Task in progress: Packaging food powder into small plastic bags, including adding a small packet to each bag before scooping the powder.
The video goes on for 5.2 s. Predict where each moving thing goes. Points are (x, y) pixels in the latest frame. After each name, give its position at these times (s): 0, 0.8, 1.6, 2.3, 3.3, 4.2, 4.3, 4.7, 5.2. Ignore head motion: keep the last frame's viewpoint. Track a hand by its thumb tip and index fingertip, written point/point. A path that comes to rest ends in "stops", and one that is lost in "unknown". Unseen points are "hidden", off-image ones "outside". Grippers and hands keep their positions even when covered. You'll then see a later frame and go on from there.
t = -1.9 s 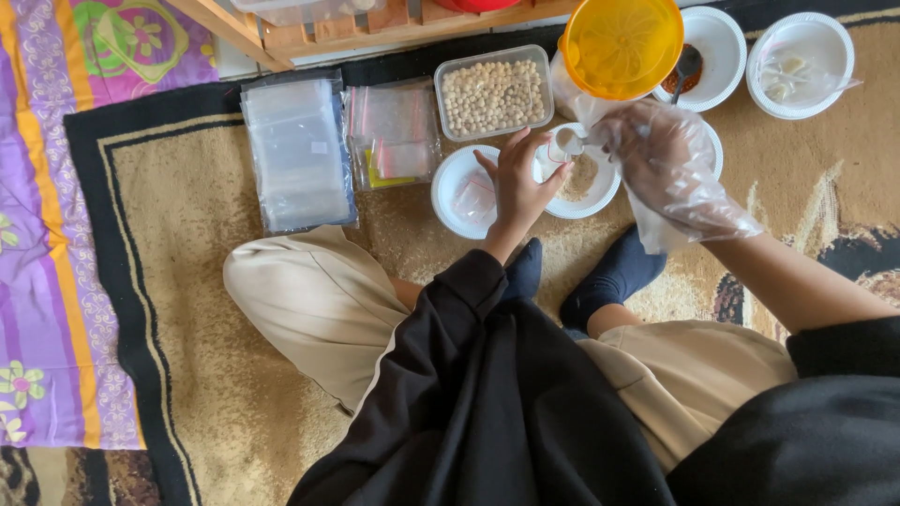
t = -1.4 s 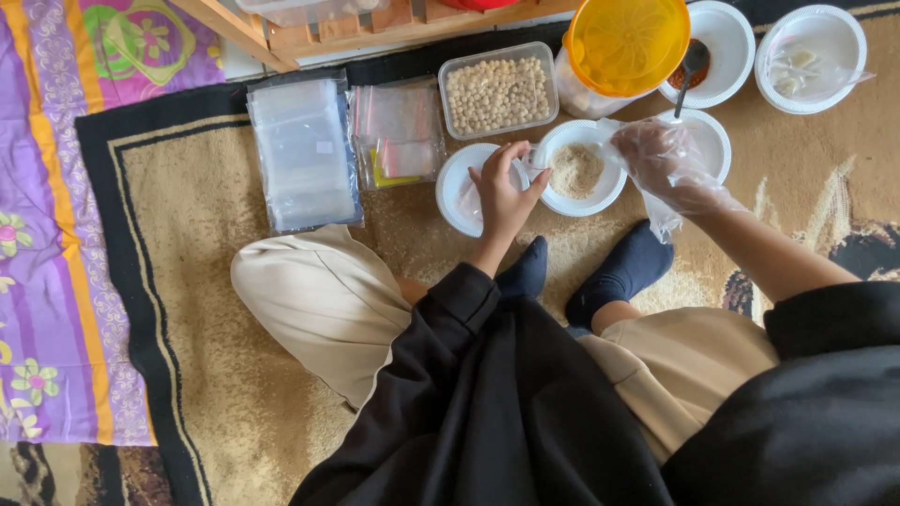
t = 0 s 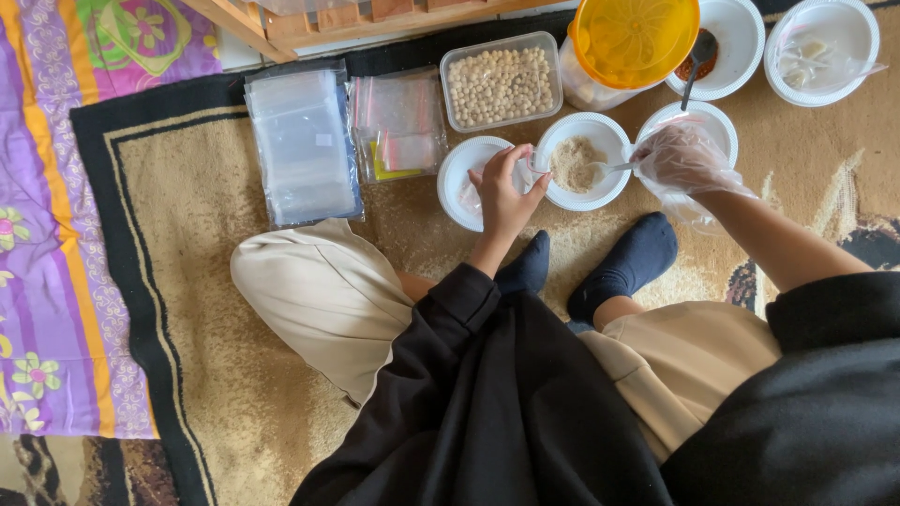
small clear zip bag: (527, 173) (526, 173) (525, 174) (527, 175) (570, 165) (503, 142) (500, 142) (504, 147) (517, 157)
translucent plastic spoon: (613, 167) (609, 164) (608, 163) (602, 156) (592, 146) (587, 165) (589, 166) (582, 163) (607, 158)
left hand: (548, 177)/(529, 148) (546, 180)/(528, 148) (545, 183)/(530, 151) (539, 184)/(528, 153) (596, 174)/(570, 143) (525, 153)/(502, 131) (518, 150)/(496, 129) (524, 158)/(502, 134) (540, 169)/(517, 140)
right hand: (645, 158)/(636, 165) (638, 156)/(637, 159) (633, 153)/(626, 159) (630, 146)/(627, 145) (587, 126)/(586, 134) (600, 151)/(592, 146) (602, 155)/(597, 147) (595, 147)/(589, 143) (634, 143)/(631, 139)

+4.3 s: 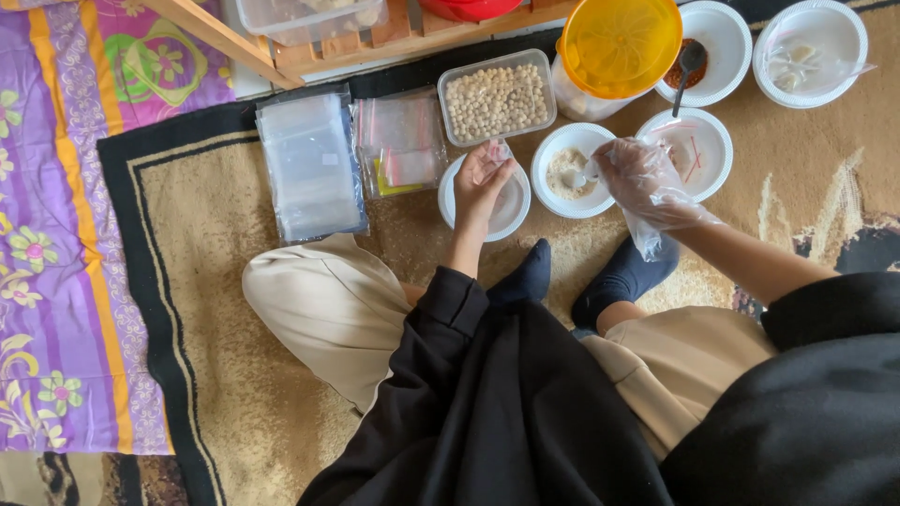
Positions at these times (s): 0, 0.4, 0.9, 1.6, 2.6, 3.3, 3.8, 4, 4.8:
small clear zip bag: (499, 153) (504, 158) (517, 168) (520, 173) (523, 180) (536, 176) (535, 173) (541, 174) (566, 170)
translucent plastic spoon: (586, 173) (581, 171) (606, 166) (606, 163) (603, 163) (615, 151) (617, 152) (615, 150) (594, 159)
left hand: (517, 161)/(495, 142) (523, 168)/(501, 146) (539, 178)/(517, 151) (543, 181)/(520, 152) (547, 192)/(527, 158) (546, 188)/(534, 154) (544, 186)/(531, 153) (550, 188)/(541, 154) (584, 181)/(564, 148)
right hand: (599, 162)/(594, 154) (592, 155)/(586, 151) (631, 150)/(628, 147) (643, 144)/(641, 144) (635, 158)/(638, 154) (668, 143)/(672, 139) (675, 149)/(678, 140) (673, 141)/(676, 137) (611, 146)/(606, 146)

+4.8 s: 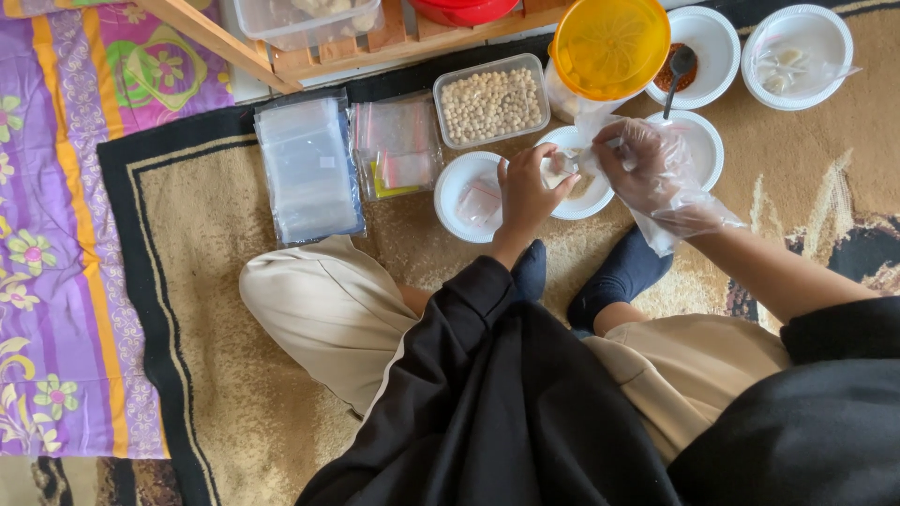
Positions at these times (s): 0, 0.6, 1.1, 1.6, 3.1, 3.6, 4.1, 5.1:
small clear zip bag: (557, 169) (567, 170) (573, 171) (575, 171) (519, 163) (518, 162) (521, 167) (519, 179)
translucent plastic spoon: (582, 156) (591, 159) (594, 158) (597, 156) (598, 150) (595, 172) (600, 168) (575, 150)
left hand: (575, 180)/(555, 148) (593, 180)/(558, 134) (592, 182)/(572, 145) (594, 183)/(559, 136) (523, 177)/(511, 139) (529, 181)/(518, 144) (534, 182)/(520, 147) (538, 186)/(523, 162)
right hand: (599, 143)/(594, 143) (610, 142)/(609, 143) (616, 132)/(608, 138) (617, 133)/(612, 136) (623, 135)/(623, 131) (623, 162)/(618, 167) (628, 157)/(625, 157) (620, 140)/(613, 147)

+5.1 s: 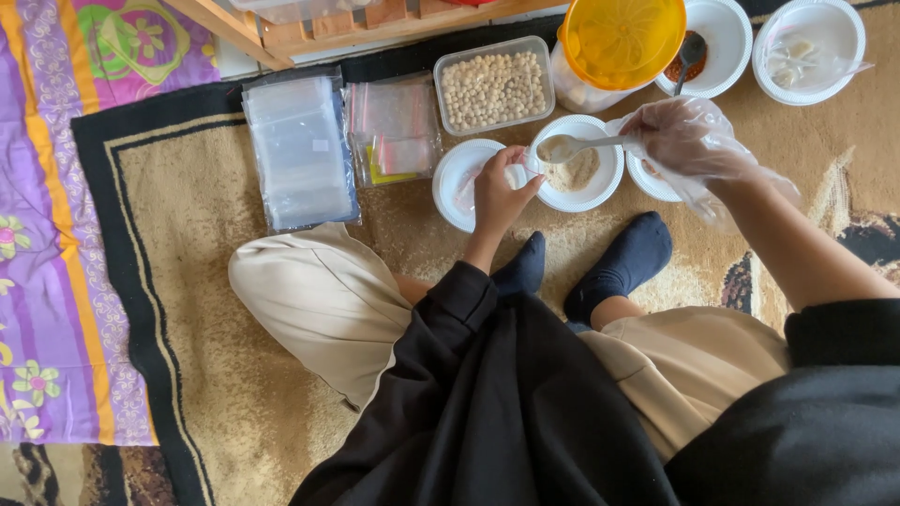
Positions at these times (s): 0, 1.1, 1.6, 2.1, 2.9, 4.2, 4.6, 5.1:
small clear zip bag: (522, 171) (571, 160) (560, 147) (563, 154) (514, 148) (522, 154) (518, 155) (516, 160)
translucent plastic spoon: (582, 143) (593, 153) (598, 143) (602, 145) (614, 149) (612, 157) (610, 158) (603, 167)
left hand: (541, 179)/(527, 154) (596, 170)/(578, 132) (542, 156)/(534, 129) (536, 151)/(533, 140) (504, 152)/(500, 136) (505, 152)/(504, 140) (532, 165)/(512, 130) (543, 173)/(524, 138)
right hand: (629, 134)/(621, 141) (619, 157)/(624, 158) (633, 126)/(643, 153) (641, 132)/(641, 151) (643, 152)/(645, 159) (644, 152)/(640, 148) (638, 154)/(633, 152) (628, 160)/(624, 160)

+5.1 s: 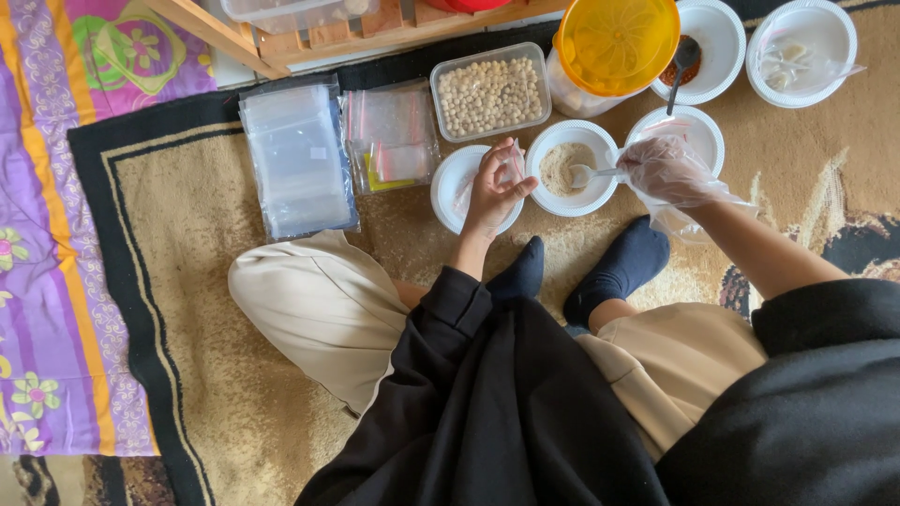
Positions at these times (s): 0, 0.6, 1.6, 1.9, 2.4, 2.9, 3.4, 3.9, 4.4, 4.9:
small clear zip bag: (510, 167) (513, 174) (511, 177) (514, 180) (538, 179) (557, 181) (575, 179) (569, 176) (566, 171) (570, 167)
left hand: (538, 181)/(519, 145) (544, 184)/(531, 157) (548, 185)/(515, 143) (551, 197)/(513, 141) (565, 196)/(529, 127) (582, 202)/(551, 133) (596, 208)/(587, 142) (560, 181)/(581, 150) (547, 171)/(546, 143) (544, 168)/(547, 146)
right hand: (622, 166)/(618, 166) (618, 167)/(618, 167) (631, 154)/(627, 155) (637, 157)/(629, 161) (633, 138)/(623, 149) (622, 157)/(616, 174) (637, 150)/(648, 177) (632, 145)/(640, 168) (635, 147)/(633, 164) (632, 149)/(630, 166)

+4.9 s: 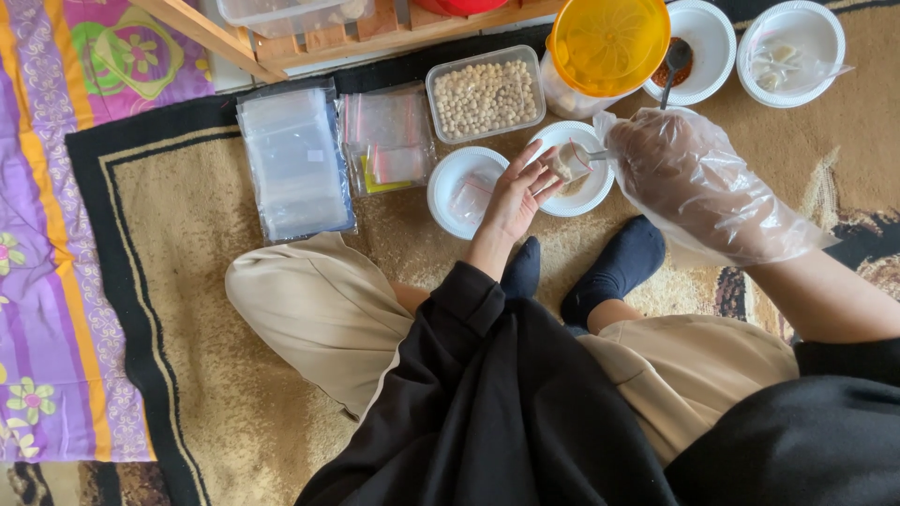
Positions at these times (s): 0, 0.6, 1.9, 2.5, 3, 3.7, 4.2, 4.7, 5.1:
small clear zip bag: (565, 163) (552, 161) (456, 146) (496, 147) (450, 161) (433, 205) (422, 236) (427, 214) (463, 173)
translucent plastic spoon: (592, 156) (591, 153) (588, 146) (556, 158) (511, 152) (495, 143) (520, 138) (572, 169) hidden
left hand: (540, 164)/(543, 142) (536, 167)/(524, 134) (457, 156)/(441, 142) (479, 159)/(470, 134) (433, 153)/(427, 136) (428, 190)/(427, 184) (424, 214)/(424, 216) (419, 187)/(421, 195) (444, 167)/(439, 155)
right hand: (626, 141)/(625, 158) (620, 142)/(606, 144) (630, 129)/(623, 136) (593, 169)/(587, 157) (546, 158)/(539, 146) (526, 143)/(518, 143) (570, 146)/(564, 152) (608, 179)/(609, 167) (483, 184)/(480, 154)

